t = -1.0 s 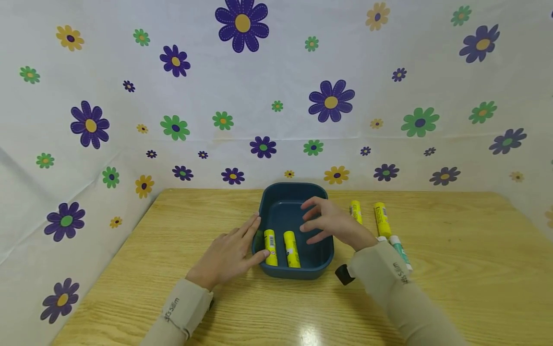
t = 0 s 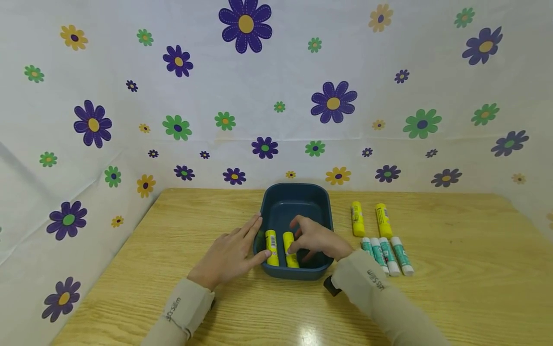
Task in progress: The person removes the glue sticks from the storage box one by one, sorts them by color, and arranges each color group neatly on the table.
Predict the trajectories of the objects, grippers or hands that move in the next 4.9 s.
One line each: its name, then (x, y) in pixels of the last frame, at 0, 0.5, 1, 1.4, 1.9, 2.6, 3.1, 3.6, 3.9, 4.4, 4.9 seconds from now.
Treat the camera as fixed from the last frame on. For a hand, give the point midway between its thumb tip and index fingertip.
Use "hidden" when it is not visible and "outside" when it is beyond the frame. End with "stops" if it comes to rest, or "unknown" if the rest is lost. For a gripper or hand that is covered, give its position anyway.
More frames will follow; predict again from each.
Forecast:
yellow glue stick: (290, 249) (288, 249) (288, 249) (295, 237) (305, 221) (336, 214) (359, 213) (379, 211) (387, 212) (396, 212) (397, 216)
right hand: (289, 237) (285, 242) (285, 241) (292, 227) (303, 211) (333, 203) (355, 201) (374, 201) (383, 201) (391, 202) (394, 207)

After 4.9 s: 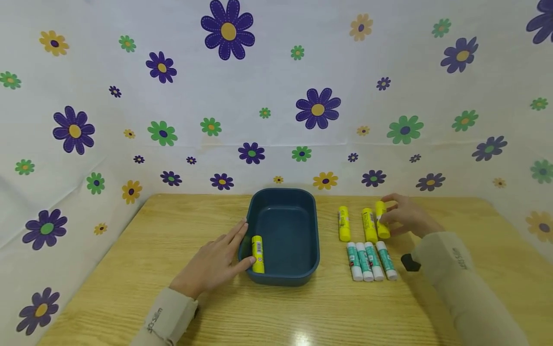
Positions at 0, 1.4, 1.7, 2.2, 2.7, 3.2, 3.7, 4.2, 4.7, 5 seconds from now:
yellow glue stick: (382, 220) (369, 223) stops
yellow glue stick: (369, 225) (358, 223) stops
right hand: (380, 211) (365, 214) (367, 214) (373, 206) (369, 191) (343, 187) (313, 194) (289, 211) (283, 213) (275, 208)

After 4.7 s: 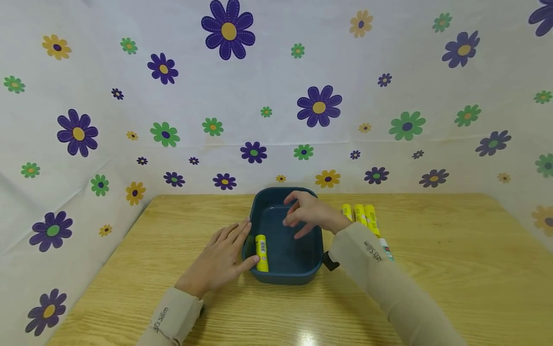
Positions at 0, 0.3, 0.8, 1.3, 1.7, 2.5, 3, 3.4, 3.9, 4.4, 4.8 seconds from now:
yellow glue stick: (262, 253) (262, 253) (262, 253) (262, 253) (260, 252) (269, 228) (282, 213) (293, 208) (307, 204) (323, 200) (341, 200)
right hand: (286, 211) (278, 207) (267, 215) (265, 231) (263, 234) (268, 211) (280, 197) (291, 192) (305, 188) (321, 185) (339, 185)

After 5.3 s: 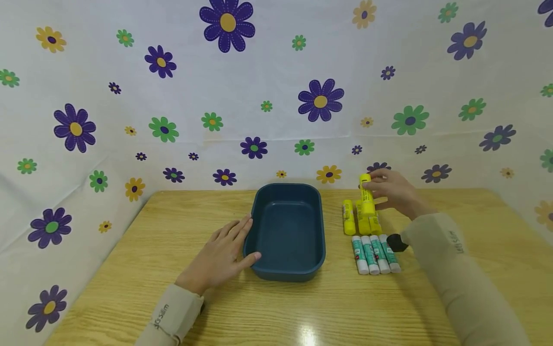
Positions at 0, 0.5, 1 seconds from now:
yellow glue stick: (367, 195) (382, 198) (389, 208)
right hand: (364, 180) (380, 184) (388, 194)

